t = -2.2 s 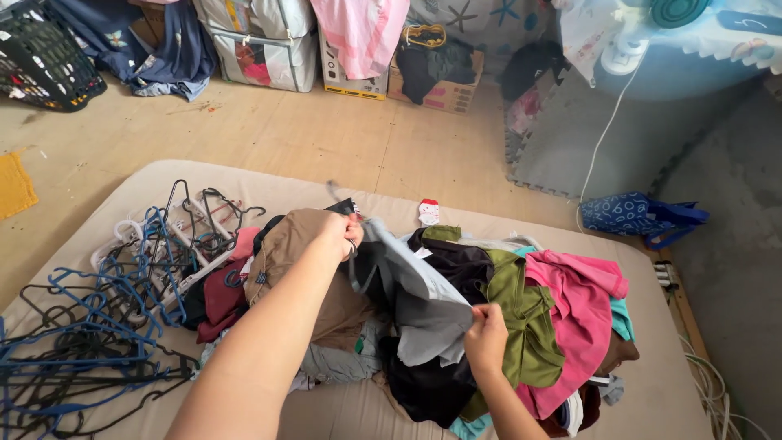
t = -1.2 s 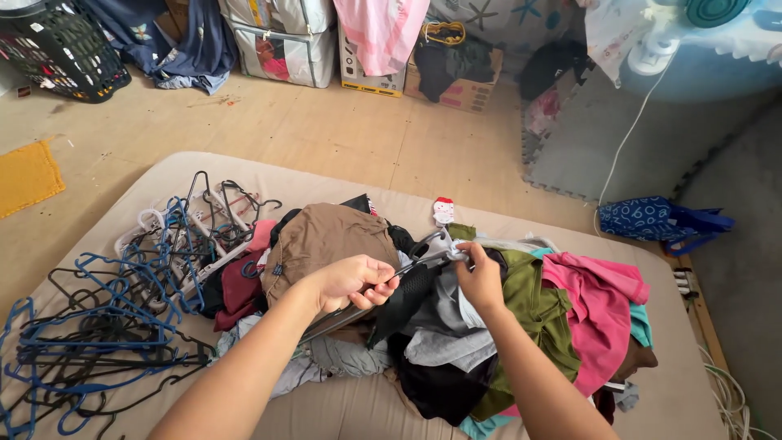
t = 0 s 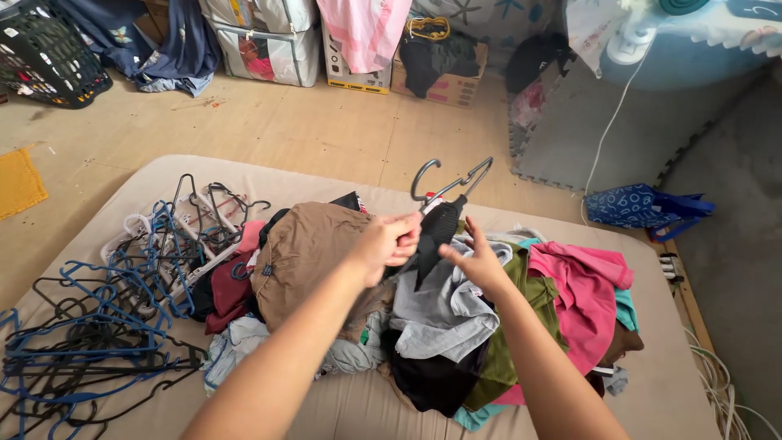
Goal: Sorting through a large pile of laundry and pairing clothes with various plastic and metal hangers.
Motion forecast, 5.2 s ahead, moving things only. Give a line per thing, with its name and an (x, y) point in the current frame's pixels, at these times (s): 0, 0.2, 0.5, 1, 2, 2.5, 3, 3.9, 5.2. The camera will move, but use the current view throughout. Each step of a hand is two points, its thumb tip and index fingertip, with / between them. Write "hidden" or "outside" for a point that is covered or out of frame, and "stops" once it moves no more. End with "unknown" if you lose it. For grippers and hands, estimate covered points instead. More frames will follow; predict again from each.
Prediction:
black mesh waist cincher: (436, 235) (453, 242) (476, 253) (427, 271) (446, 279) (439, 285) (484, 304) stops
black plastic hanger: (437, 210) (441, 236) (461, 247) (510, 298) (529, 291) (503, 307) (346, 279) (95, 282) hidden
brown shorts with white pockets: (312, 259) (312, 259) (312, 259) (312, 259) (312, 259) (312, 259) (312, 259) (312, 259) (297, 217)
left hand: (417, 219)/(410, 236) (430, 210)/(425, 233) (438, 215)/(435, 237) (515, 293)/(508, 311) (527, 294)/(518, 314) (510, 298)/(501, 318) (351, 259)/(357, 268) (133, 260)/(101, 258) (301, 268)/(298, 265)
right hand: (446, 247)/(467, 218) (444, 284)/(481, 236) (473, 278)/(479, 264) (469, 282)/(462, 258) (542, 273)/(537, 274) (528, 274)/(521, 266) (392, 275)/(384, 268) (280, 280)/(275, 281) (383, 251)/(373, 240)

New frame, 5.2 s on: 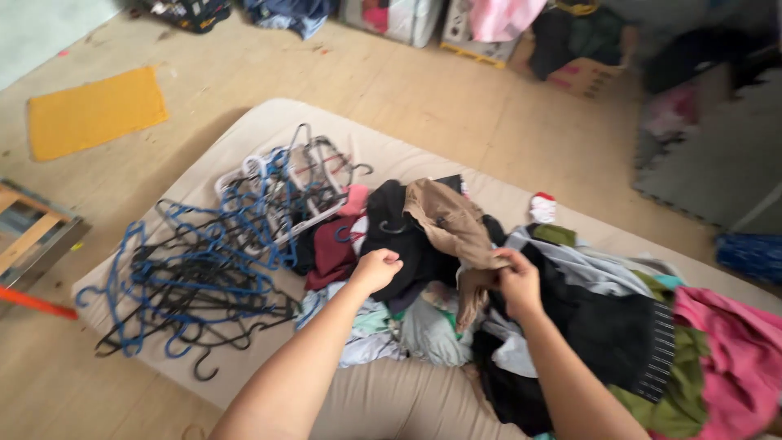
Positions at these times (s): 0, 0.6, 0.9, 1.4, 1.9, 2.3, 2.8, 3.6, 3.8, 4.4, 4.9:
brown shorts with white pockets: (455, 232) (626, 294) (622, 304) (601, 296) (579, 279) (543, 270) (539, 270) (505, 278) (514, 278) (557, 297) (537, 316)
black plastic hanger: (397, 227) (625, 217) (692, 254) outside (770, 264) (737, 248) (707, 260) outside outside outside (661, 260)
left hand: (401, 264)/(395, 257) (630, 223)/(643, 176) (725, 233)/(684, 228) outside outside/(761, 232) (754, 214)/(694, 195) (728, 212)/(672, 204) (565, 193)/(551, 191) (598, 200)/(589, 198) (779, 377)/outside (702, 342)/(655, 287)
right hand: (501, 269)/(493, 255) outside outside outside (766, 294)/outside outside (771, 332)/(774, 291) outside outside outside outside/(771, 326)

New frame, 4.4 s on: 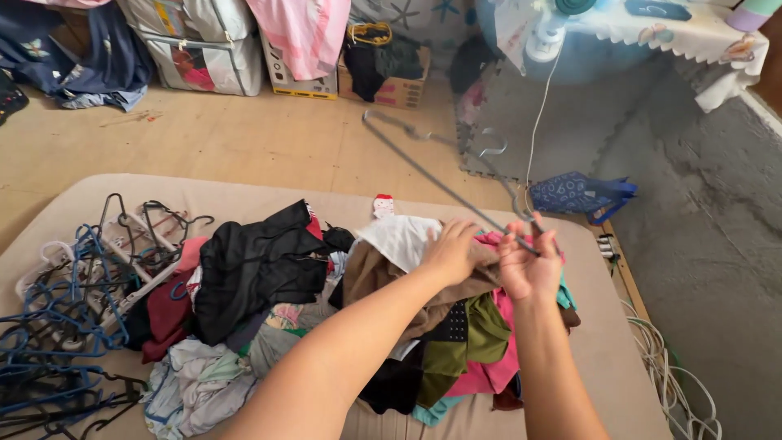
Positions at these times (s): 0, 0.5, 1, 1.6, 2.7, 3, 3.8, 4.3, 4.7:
brown shorts with white pockets: (409, 269) (403, 290) (335, 260) stops
black plastic hanger: (462, 171) (404, 208) (250, 286) (53, 324) hidden hidden hidden hidden hidden
black shorts with red and white waistband: (259, 266) (259, 266) (259, 266) (259, 266) (214, 236) (226, 231) (333, 276) (347, 272) (367, 285)
blue plastic hanger: hidden hidden hidden hidden (107, 263) (104, 244) (264, 205) (280, 214) (332, 181)
left hand: (477, 258)/(476, 226) (435, 253)/(413, 228) (269, 289)/(262, 284) (55, 338)/(46, 341) (152, 309)/(152, 304) (174, 263)/(149, 253) (307, 166)/(295, 168) (296, 169)/(288, 175) (279, 134)/(272, 154)
right hand: (555, 231)/(536, 216) (491, 238)/(474, 228) (325, 270)/(314, 264) (144, 309)/(140, 298) (222, 228)/(211, 236) (261, 158)/(218, 176) (366, 220)/(396, 188) (423, 208)/(418, 198) (411, 211)/(407, 207)

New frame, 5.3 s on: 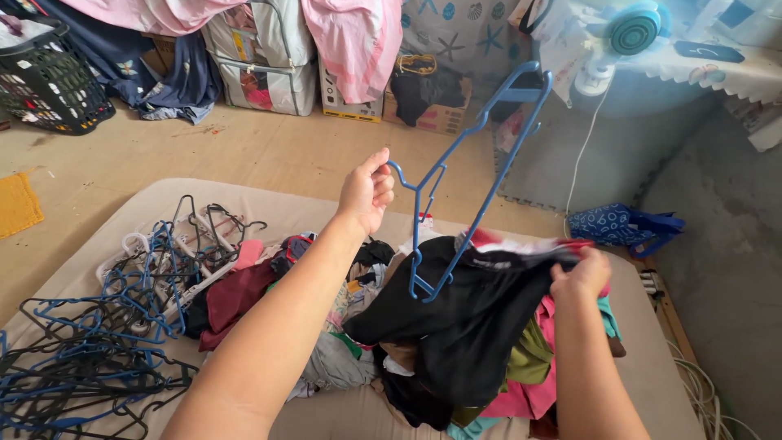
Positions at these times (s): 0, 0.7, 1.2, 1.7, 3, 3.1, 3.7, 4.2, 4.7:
black shorts with red and white waistband: (470, 312) (468, 295) stops
blue plastic hanger: (470, 183) (364, 208) (261, 286) (114, 302) (93, 407) stops
left hand: (383, 151)/(378, 170) (299, 210)/(315, 217) (278, 317)/(284, 320) (139, 324)/(134, 319) (315, 309)/(322, 307) (331, 302)/(338, 300) (405, 303)/(405, 300) (382, 307)/(382, 302) (325, 325)/(328, 318)
right hand: (587, 248)/(586, 242) (402, 276)/(399, 267) (303, 322)/(303, 326) (266, 330)/(267, 339) (402, 284)/(397, 285) (421, 283)/(416, 282) (473, 305)/(468, 302) (449, 303)/(446, 299) (364, 307)/(358, 306)

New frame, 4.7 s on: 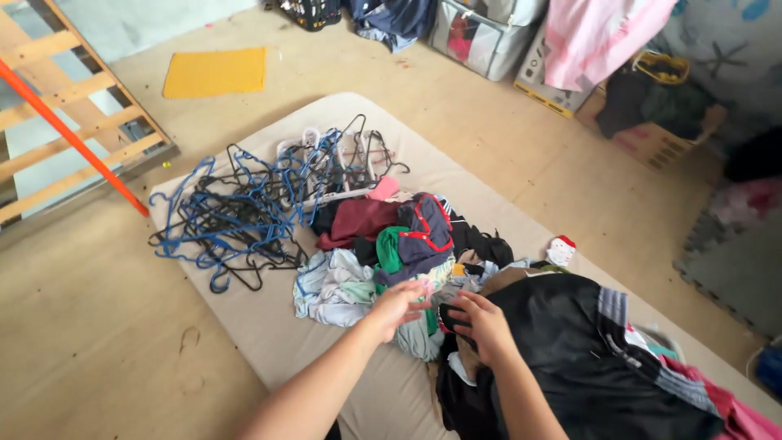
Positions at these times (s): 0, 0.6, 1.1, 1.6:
left hand: (422, 289)/(426, 283) (318, 194)/(322, 193) (258, 190)/(260, 191) (254, 216)/(241, 222)
right hand: (467, 297)/(461, 291) (344, 189)/(342, 189) (295, 172)/(297, 174) (289, 190)/(293, 189)

